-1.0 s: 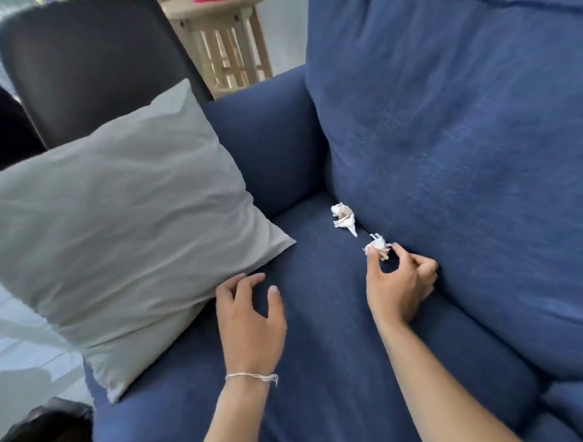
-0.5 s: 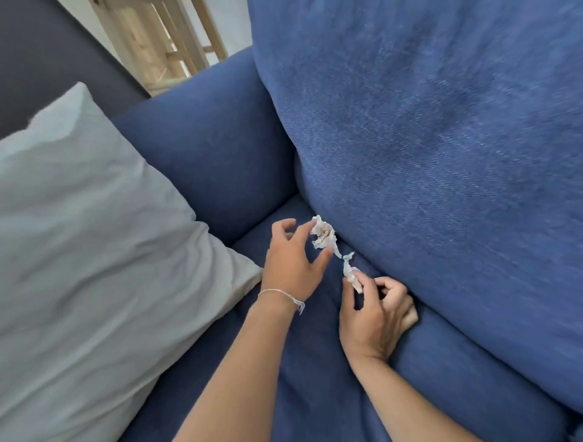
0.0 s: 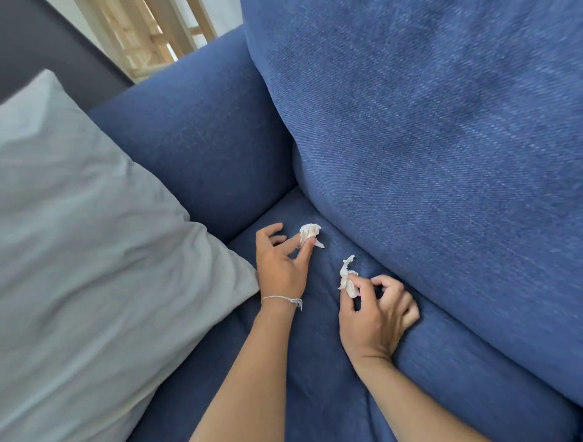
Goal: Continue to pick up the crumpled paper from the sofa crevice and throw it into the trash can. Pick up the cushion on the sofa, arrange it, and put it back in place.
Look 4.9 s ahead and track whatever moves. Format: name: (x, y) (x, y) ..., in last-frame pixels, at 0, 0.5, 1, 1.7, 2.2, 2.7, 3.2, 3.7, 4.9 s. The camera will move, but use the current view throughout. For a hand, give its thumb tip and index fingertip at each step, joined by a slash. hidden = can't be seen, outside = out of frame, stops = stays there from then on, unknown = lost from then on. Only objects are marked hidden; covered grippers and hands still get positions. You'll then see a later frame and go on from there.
small twisted white crumpled paper: (348, 277) (344, 276) outside outside outside hidden hidden hidden hidden
white crumpled paper wad: (311, 234) (263, 343) outside outside outside outside outside hidden hidden
light grey square cushion: (87, 273) (87, 273) (87, 273) (87, 273) (87, 273) (87, 273) (87, 273) (87, 273) (119, 251)
left hand: (311, 240)/(308, 235) (273, 348)/(269, 343) outside outside outside outside outside outside outside
right hand: (353, 283)/(353, 282) (346, 282)/(348, 281) outside outside outside outside outside outside (77, 287)/(178, 158)

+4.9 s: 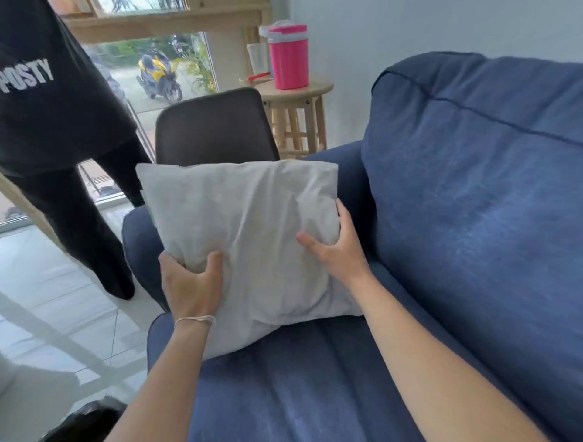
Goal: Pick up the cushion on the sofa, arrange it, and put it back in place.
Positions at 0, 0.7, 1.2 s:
light grey square cushion: (253, 246) (383, 263) (385, 270)
left hand: (216, 248)/(188, 253) (393, 308)/(357, 265) (388, 328)/(335, 286)
right hand: (294, 234)/(334, 198) (444, 256)/(473, 230) (383, 231)/(392, 183)

